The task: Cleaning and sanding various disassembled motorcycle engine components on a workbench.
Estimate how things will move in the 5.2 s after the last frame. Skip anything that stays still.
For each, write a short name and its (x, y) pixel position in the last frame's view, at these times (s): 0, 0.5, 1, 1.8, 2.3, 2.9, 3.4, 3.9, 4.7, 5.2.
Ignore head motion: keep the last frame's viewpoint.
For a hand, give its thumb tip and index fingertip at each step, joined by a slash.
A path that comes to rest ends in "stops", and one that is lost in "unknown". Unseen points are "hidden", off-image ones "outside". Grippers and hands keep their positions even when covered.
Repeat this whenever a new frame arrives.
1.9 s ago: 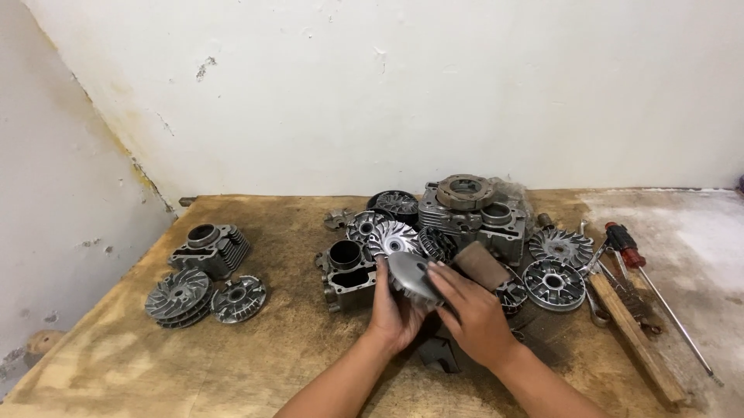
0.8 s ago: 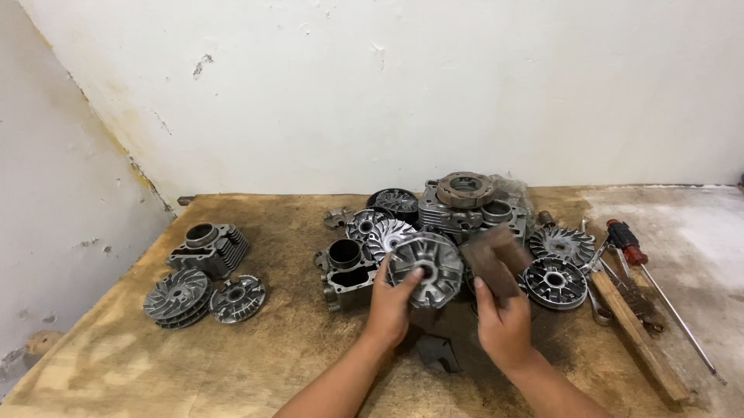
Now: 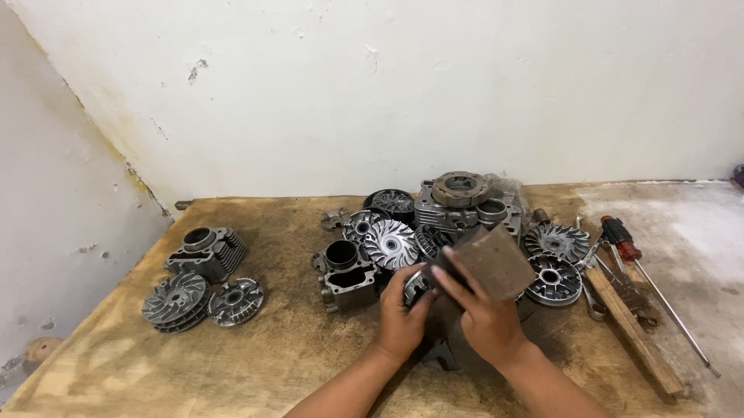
ribbed metal variator pulley: (421, 284) (426, 279) (412, 262) (404, 273) (413, 279) (405, 277) (388, 270) (399, 274) (436, 264) (392, 284)
curled brown sandpaper: (492, 264) (509, 243) (492, 265) (454, 284) (470, 287) (493, 271) (461, 255) (445, 295) stops
left hand: (436, 291)/(427, 267) (427, 282)/(416, 270) (364, 254)/(393, 248) (365, 264)/(409, 274) (378, 266)/(435, 270) (360, 262)/(400, 246) (348, 273)/(376, 250) (359, 270)/(372, 245) (425, 279)/(399, 240) (374, 324)/(358, 262)
right hand: (467, 287)/(434, 271) (462, 277)/(449, 247) (441, 302)/(421, 269) (423, 333)/(389, 305) (417, 329)/(393, 296) (442, 293)/(425, 260) (457, 310)/(438, 291) (427, 310)/(442, 276) (460, 283)/(466, 254) (415, 323)/(425, 259)

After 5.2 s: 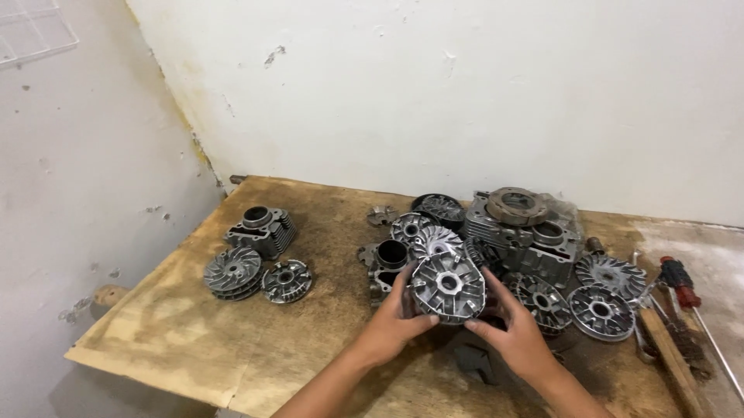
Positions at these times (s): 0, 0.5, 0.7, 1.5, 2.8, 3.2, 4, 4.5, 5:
ribbed metal variator pulley: (449, 287) (369, 286) (345, 283) (284, 272) stops
left hand: (430, 323)/(418, 260) (352, 320)/(339, 276) (327, 315)/(310, 270) (275, 297)/(254, 267) (261, 286)/(238, 262) (309, 301)/(298, 267) (504, 325)/(500, 304) (498, 329)/(500, 330) (504, 340)/(493, 343)
right hand: (467, 328)/(483, 267) (386, 322)/(394, 273) (359, 318)/(370, 267) (290, 298)/(307, 262) (304, 288)/(315, 250) (416, 316)/(403, 289) (552, 335)/(544, 324) (541, 344)/(538, 346) (541, 353)/(540, 357)

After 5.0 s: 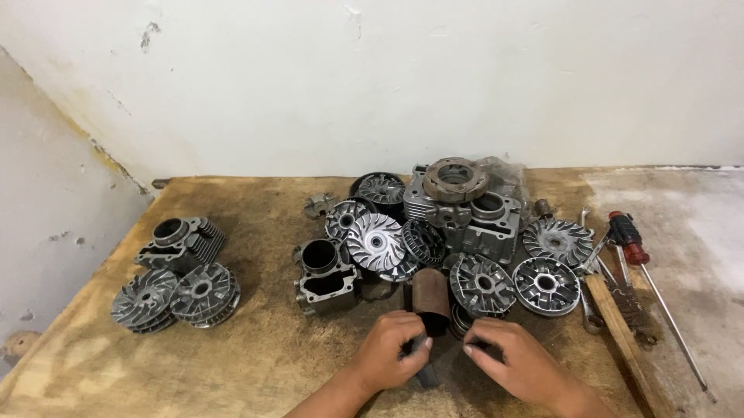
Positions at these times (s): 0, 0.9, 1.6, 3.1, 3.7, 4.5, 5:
shiny-rimmed metal variator pulley: (545, 286) (545, 286) (545, 286) (548, 274) (483, 319) (376, 305) (365, 294)
left hand: (426, 345)/(414, 351) (465, 347)/(447, 280) (479, 327)/(479, 253) (544, 309)/(547, 241) (480, 385)/(457, 298) (383, 360)/(338, 266) (335, 314)/(348, 255)
right hand: (467, 351)/(468, 354) (508, 311)/(516, 265) (492, 332)/(507, 274) (556, 313)/(583, 246) (489, 365)/(535, 309) (445, 345)/(449, 297) (446, 351)/(431, 315)

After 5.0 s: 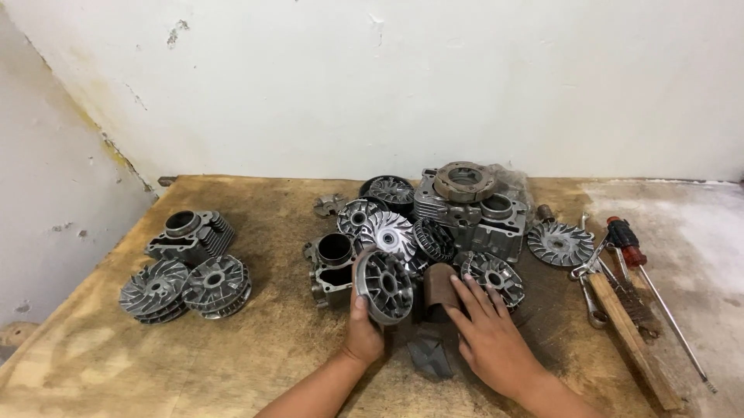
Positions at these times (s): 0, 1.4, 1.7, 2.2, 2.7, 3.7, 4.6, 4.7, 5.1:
curled brown sandpaper: (441, 291) (455, 271) (472, 296) (514, 280) (483, 270) (494, 282) (496, 284) (477, 294) (478, 292)
shiny-rimmed metal variator pulley: (385, 286) (408, 300) (410, 310) (421, 307) (418, 325) (429, 321) (426, 325) (418, 332) (426, 333)
left hand: (367, 296)/(374, 244) (377, 264)/(440, 275) (385, 271)/(438, 287) (383, 286)/(427, 269) (395, 300)/(425, 292) (400, 298)/(432, 277) (401, 297)/(437, 287) (399, 295)/(441, 304) (403, 296)/(444, 288)
right hand: (462, 342)/(448, 307) (492, 327)/(493, 275) (475, 326)/(475, 295) (503, 306)/(494, 289) (426, 326)/(410, 300) (462, 305)/(426, 289) (450, 310)/(421, 293) (429, 331)/(406, 324) (443, 329)/(411, 313)

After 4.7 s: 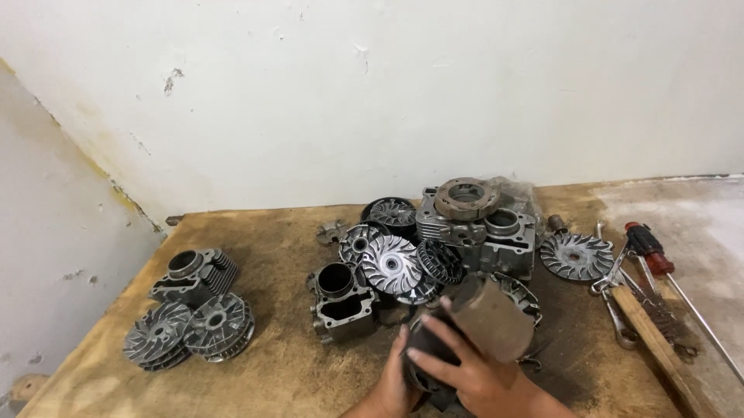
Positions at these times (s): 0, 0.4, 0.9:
curled brown sandpaper: (487, 319) (488, 317) (500, 306)
shiny-rimmed metal variator pulley: (425, 366) (434, 367) (438, 357)
left hand: (402, 327)/(449, 334) (406, 328)/(451, 316) (403, 327)/(443, 309)
right hand: (437, 364)/(411, 359) (453, 361)/(416, 346) (466, 341)/(426, 323)

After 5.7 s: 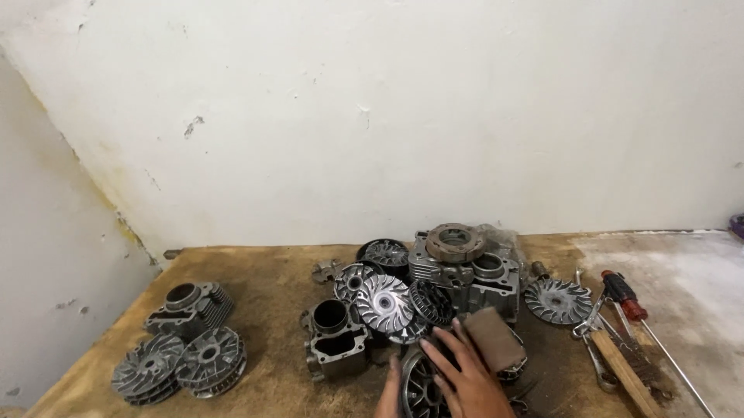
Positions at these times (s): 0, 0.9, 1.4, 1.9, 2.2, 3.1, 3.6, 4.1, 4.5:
curled brown sandpaper: (491, 339) (503, 346) (522, 352) (523, 360) (521, 362) (515, 374) (518, 362) (513, 366) (510, 370)
left hand: (395, 367)/(425, 353) (396, 364)/(424, 351) (400, 369)/(430, 348) (386, 363)/(420, 344) (393, 374)/(425, 347) (408, 381)/(432, 353) (395, 366)/(437, 348) (393, 366)/(434, 353) (400, 368)/(437, 353)
right hand: (433, 381)/(419, 345) (427, 389)/(418, 348) (440, 381)/(432, 334) (447, 378)/(439, 336) (444, 382)/(435, 340) (428, 400)/(412, 368) (436, 390)/(417, 357) (430, 399)/(410, 368) (432, 400)/(411, 367)

